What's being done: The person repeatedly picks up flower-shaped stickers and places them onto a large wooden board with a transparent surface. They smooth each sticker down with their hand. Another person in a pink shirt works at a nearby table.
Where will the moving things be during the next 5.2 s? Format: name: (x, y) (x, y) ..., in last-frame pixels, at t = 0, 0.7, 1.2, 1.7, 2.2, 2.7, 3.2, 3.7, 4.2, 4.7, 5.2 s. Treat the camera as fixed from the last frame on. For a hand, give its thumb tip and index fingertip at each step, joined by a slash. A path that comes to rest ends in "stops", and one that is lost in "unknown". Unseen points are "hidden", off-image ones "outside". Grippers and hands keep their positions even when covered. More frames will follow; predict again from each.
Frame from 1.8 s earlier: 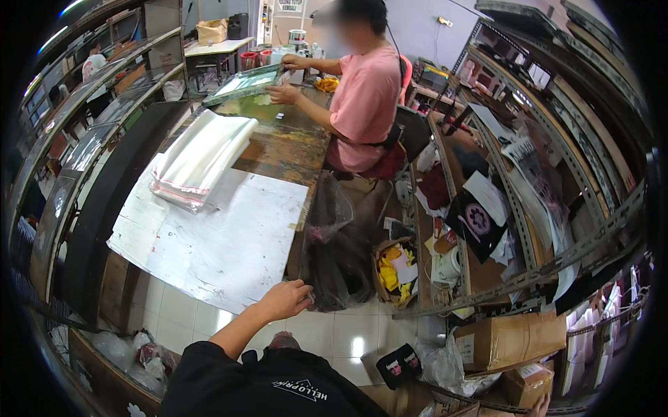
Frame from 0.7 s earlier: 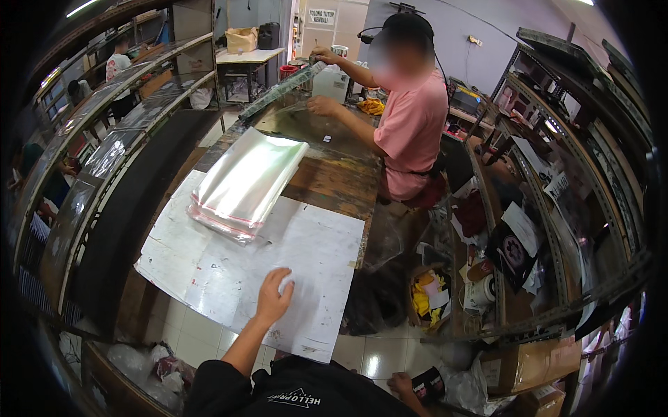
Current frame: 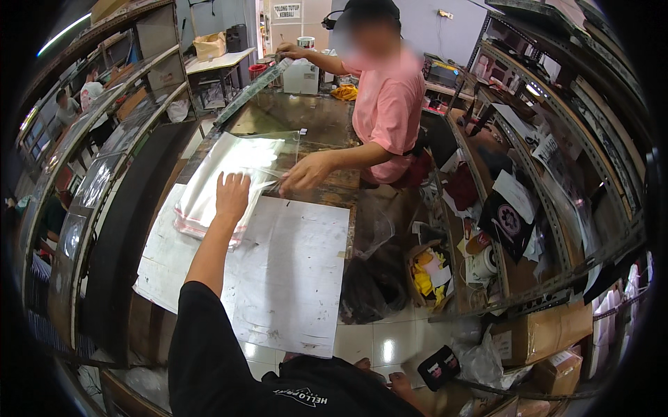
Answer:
clear plastic sheet with white flower: (254, 160) (389, 288) (483, 356) hidden hidden hidden hidden hidden hidden hidden hidden
left hand: (243, 187)/(245, 173) (377, 329)/(380, 320) (430, 373)/(454, 354) (403, 354)/(402, 348) (390, 352)/(389, 348) (394, 349)/(391, 345) (392, 350)/(388, 348) (386, 346)/(381, 348) (417, 349)/(416, 340) (278, 312)/(267, 295) (278, 309)/(264, 292)
right hand: (387, 374)/(389, 375) (376, 340)/(393, 315) (497, 376)/(500, 367) unknown

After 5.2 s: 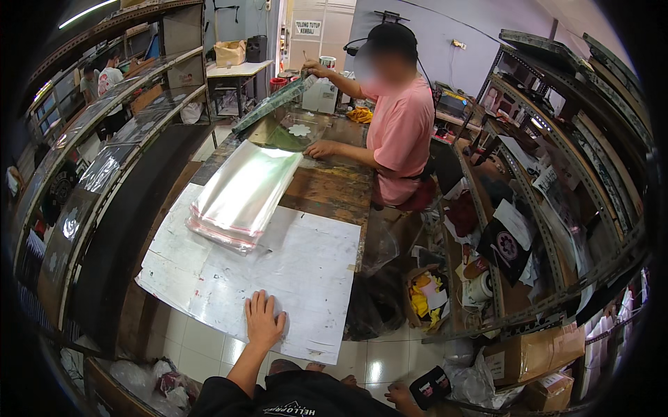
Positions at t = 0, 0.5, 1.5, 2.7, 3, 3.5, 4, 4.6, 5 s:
clear plastic sheet with white flower: (300, 130) (297, 148) (292, 183) (450, 381) (491, 410) outside outside outside outside
left hand: (283, 316)/(271, 298) (277, 305)/(271, 293) (272, 219)/(269, 221) outside/(408, 410) (345, 389)/(349, 382) (316, 385)/(313, 378) (331, 381)/(330, 378) stops
right hand: (389, 386)/(388, 386) (371, 383)/(373, 384) (371, 388)/(373, 387) (451, 411)/(457, 401) outside unknown

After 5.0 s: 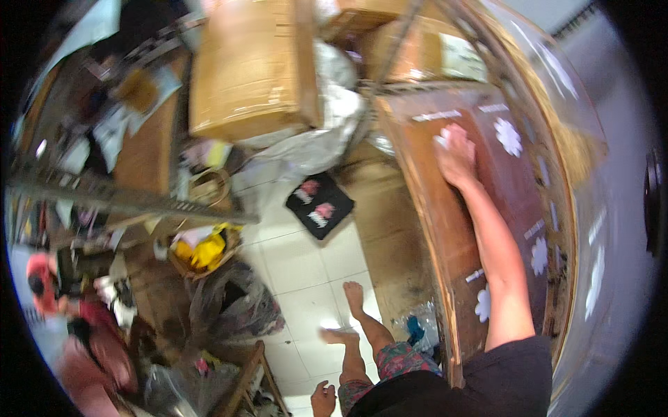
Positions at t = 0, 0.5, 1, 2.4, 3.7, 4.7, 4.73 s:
clear plastic sheet with white flower: hidden hidden outside outside outside (464, 179) (467, 179)
left hand: (331, 387)/(328, 382) (343, 382)/(337, 375) outside outside outside (310, 402)/(299, 390) (311, 399)/(300, 388)
right hand: (437, 142)/(449, 124) (450, 124)/(465, 112) (301, 289)/(299, 286) (321, 340)/(325, 332) outside (481, 219)/(490, 198) (482, 219)/(491, 199)

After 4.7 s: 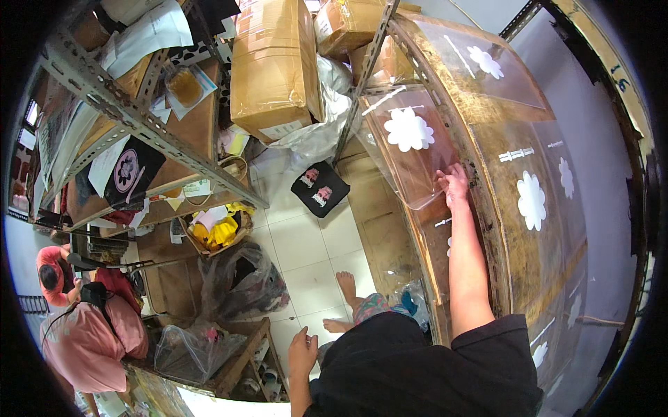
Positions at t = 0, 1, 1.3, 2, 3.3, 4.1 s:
left hand: (315, 338)/(306, 328) (309, 347)/(309, 345) (309, 347)/(309, 345) (307, 347)/(298, 338) outside outside
right hand: (443, 177)/(452, 164) (449, 175)/(463, 167) (453, 171)/(465, 167) (337, 244)/(332, 239) (351, 342)/(350, 333) (353, 336)/(353, 328)

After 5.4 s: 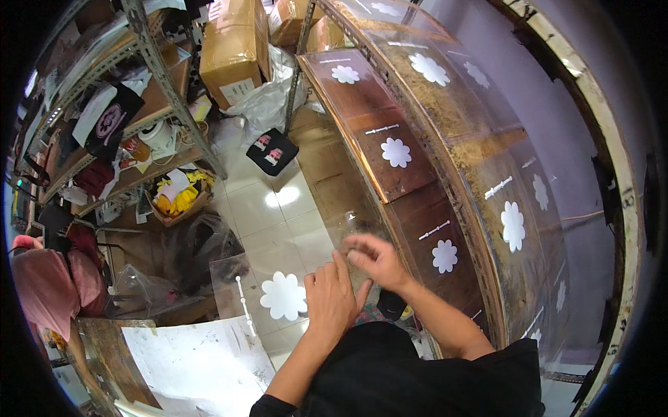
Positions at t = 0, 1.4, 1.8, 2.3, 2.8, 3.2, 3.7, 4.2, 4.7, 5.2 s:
clear plastic sheet with white flower: (283, 296) (441, 130) (437, 129) (427, 130) hidden hidden hidden hidden hidden hidden
left hand: (362, 283)/(337, 257) (337, 347)/(338, 348) (336, 344)/(332, 347) (336, 339)/(332, 338) (310, 354)/(297, 346) outside (276, 416)/outside outside outside outside
right hand: (351, 255)/(347, 239) (479, 170)/(485, 161) (476, 170)/(483, 163) (421, 171)/(424, 162) (312, 304)/(305, 300) (332, 299)/(331, 294) (331, 308)/(329, 303) (332, 318)/(330, 310) (338, 309)/(338, 303) (306, 377)/(289, 366)

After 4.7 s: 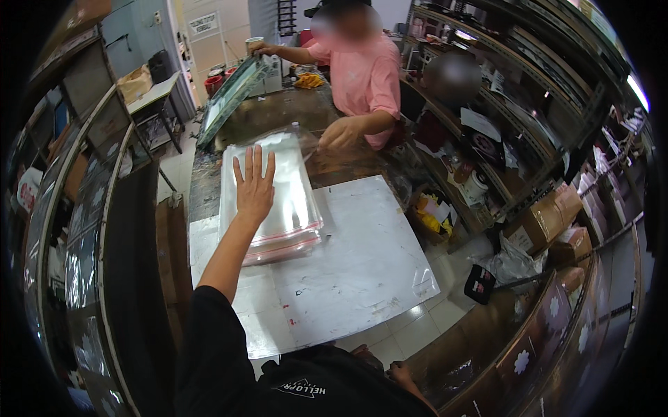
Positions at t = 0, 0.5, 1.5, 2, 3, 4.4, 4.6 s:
clear plastic sheet with white flower: (277, 145) (347, 222) (465, 344) (457, 339) (524, 354) (522, 363) (522, 363)
left hand: (269, 185)/(270, 159) (343, 275)/(353, 261) (442, 361)/(461, 358) (440, 355)/(457, 347) (386, 354)/(389, 342) (365, 358)/(365, 348) (368, 362)/(367, 352)
right hand: (390, 364)/(391, 363) (395, 339)/(394, 325) (455, 378)/(460, 378) (457, 351)/(463, 353) (500, 394)/(503, 397) (489, 404)/(487, 413) (491, 401)/(490, 408)

